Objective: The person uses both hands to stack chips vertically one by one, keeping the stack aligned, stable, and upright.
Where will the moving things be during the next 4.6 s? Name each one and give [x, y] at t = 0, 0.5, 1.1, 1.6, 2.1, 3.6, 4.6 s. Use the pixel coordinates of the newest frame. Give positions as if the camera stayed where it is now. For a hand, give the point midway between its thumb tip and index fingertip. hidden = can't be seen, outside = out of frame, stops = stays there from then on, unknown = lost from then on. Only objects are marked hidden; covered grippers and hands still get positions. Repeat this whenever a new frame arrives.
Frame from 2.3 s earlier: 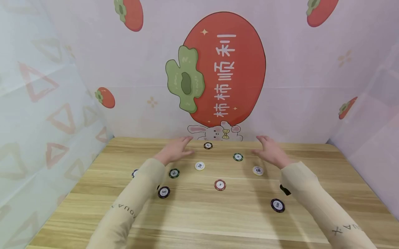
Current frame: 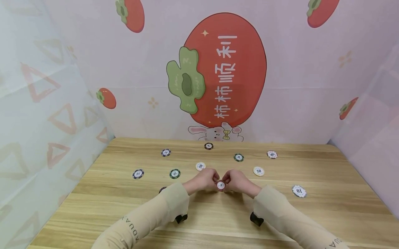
red 5 poker chip: [221, 185] [222, 192] [221, 200] [221, 210] [221, 216] stops
left hand: [216, 186] [216, 194] [216, 203] [217, 214] [217, 219] stops
right hand: [221, 187] [221, 194] [221, 203] [220, 213] [219, 219] [269, 207] [271, 206]

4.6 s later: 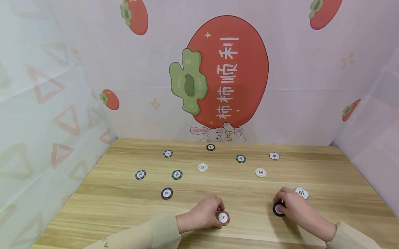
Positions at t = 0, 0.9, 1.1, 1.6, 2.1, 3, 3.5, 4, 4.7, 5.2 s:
purple 500 poker chip: [279, 209] [258, 218] [252, 218] [239, 218] [230, 216] [224, 217] stops
right hand: [274, 207] [256, 213] [251, 215] [239, 214] [230, 215] [225, 214] [237, 206] [260, 198] [285, 191] [296, 192]

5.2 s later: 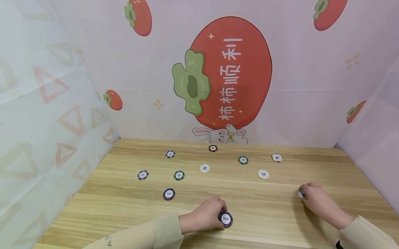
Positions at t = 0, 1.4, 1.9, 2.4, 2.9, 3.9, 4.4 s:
white and blue 10 poker chip: [302, 195] [288, 198] [270, 202] [257, 207] [246, 211] [232, 217] [227, 218]
right hand: [299, 194] [284, 196] [266, 198] [254, 203] [245, 208] [232, 214] [228, 216]

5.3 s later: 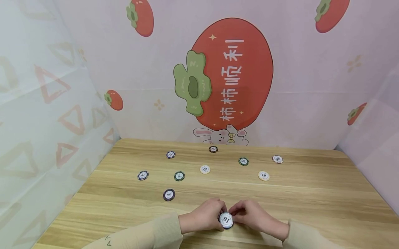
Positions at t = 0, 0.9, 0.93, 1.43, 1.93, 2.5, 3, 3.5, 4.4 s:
cream 50 poker chip: [264, 176] [264, 176] [264, 176] [263, 176] [263, 176] [264, 177] [264, 180] [260, 187] [243, 205]
right hand: [227, 218] [244, 195] [244, 194] [253, 181] [258, 177] [260, 177] [259, 179] [255, 184] [240, 202]

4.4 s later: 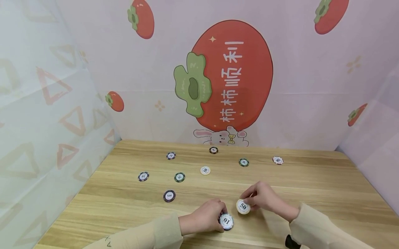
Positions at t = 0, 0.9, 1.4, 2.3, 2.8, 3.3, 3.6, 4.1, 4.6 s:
cream 50 poker chip: [243, 206] [234, 216] [230, 219] [227, 220] stops
right hand: [240, 203] [231, 213] [229, 216] [227, 218] [231, 196] [236, 178] [237, 170] [238, 165] [240, 165]

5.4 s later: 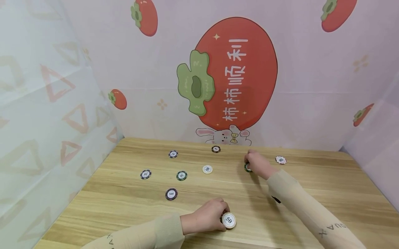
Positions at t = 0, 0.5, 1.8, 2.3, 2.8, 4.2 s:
green 20 poker chip: [248, 167] [247, 173] [242, 202] [239, 211] [235, 218] [229, 220]
right hand: [245, 166] [242, 172] [237, 198] [235, 207] [233, 214] [229, 217]

